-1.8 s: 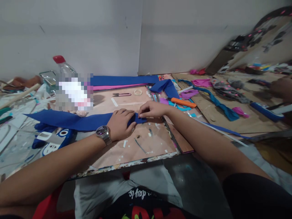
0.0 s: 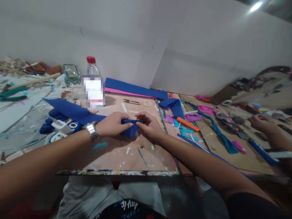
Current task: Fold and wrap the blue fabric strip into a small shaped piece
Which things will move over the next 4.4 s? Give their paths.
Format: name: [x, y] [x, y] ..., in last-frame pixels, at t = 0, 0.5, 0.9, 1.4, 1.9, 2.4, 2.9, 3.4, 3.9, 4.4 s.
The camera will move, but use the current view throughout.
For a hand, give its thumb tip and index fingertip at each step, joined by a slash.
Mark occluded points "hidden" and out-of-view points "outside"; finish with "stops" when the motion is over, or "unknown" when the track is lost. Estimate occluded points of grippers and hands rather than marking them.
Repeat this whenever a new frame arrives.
left hand: [133, 123]/[131, 126] [131, 127]/[129, 130] [131, 126]/[131, 129] [131, 125]/[129, 130] [131, 125]/[128, 131] [131, 125]/[131, 130] [133, 125]/[129, 131] [129, 120]/[125, 128] [127, 113]/[123, 124] [130, 121]/[127, 125]
right hand: [136, 122]/[135, 115] [131, 127]/[130, 120] [131, 124]/[130, 121] [132, 124]/[131, 121] [131, 126]/[130, 122] [132, 127]/[130, 125] [131, 128]/[131, 127] [133, 125]/[133, 126] [134, 120]/[134, 124] [135, 120]/[135, 124]

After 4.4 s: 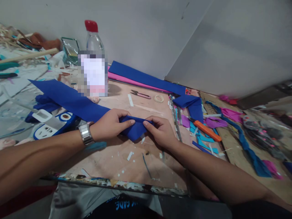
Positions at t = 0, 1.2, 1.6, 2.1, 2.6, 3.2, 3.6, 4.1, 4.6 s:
left hand: [137, 121]/[132, 125] [136, 126]/[136, 128] [135, 126]/[135, 129] [135, 127]/[135, 129] [135, 128]/[136, 130] [137, 127]/[138, 130] [137, 128]/[137, 130] [136, 129]/[136, 130] [135, 130]/[137, 131]
right hand: [143, 121]/[142, 125] [142, 127]/[137, 125] [142, 129]/[135, 127] [140, 130]/[135, 128] [139, 129]/[136, 128] [139, 127]/[138, 127] [139, 127]/[139, 128] stops

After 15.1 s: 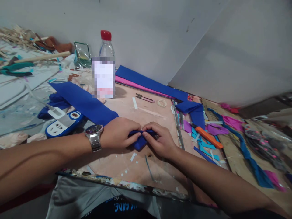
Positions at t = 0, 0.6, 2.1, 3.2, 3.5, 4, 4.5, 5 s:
left hand: [141, 135]/[138, 136] [142, 132]/[139, 136] [133, 134]/[136, 138] [141, 133]/[136, 137] [141, 130]/[139, 135] [132, 128]/[140, 132] [136, 129]/[139, 134] [139, 130]/[137, 135]

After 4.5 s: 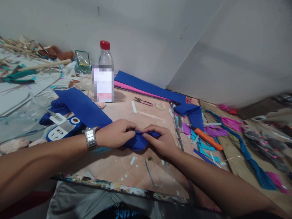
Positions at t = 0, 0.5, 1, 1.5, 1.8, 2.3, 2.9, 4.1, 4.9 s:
left hand: [135, 132]/[138, 137] [138, 134]/[137, 138] [140, 134]/[136, 139] [140, 135]/[136, 140] [139, 134]/[138, 139] [139, 135]/[135, 137] [140, 135]/[137, 138] [140, 137]/[139, 138] [140, 138]/[136, 139]

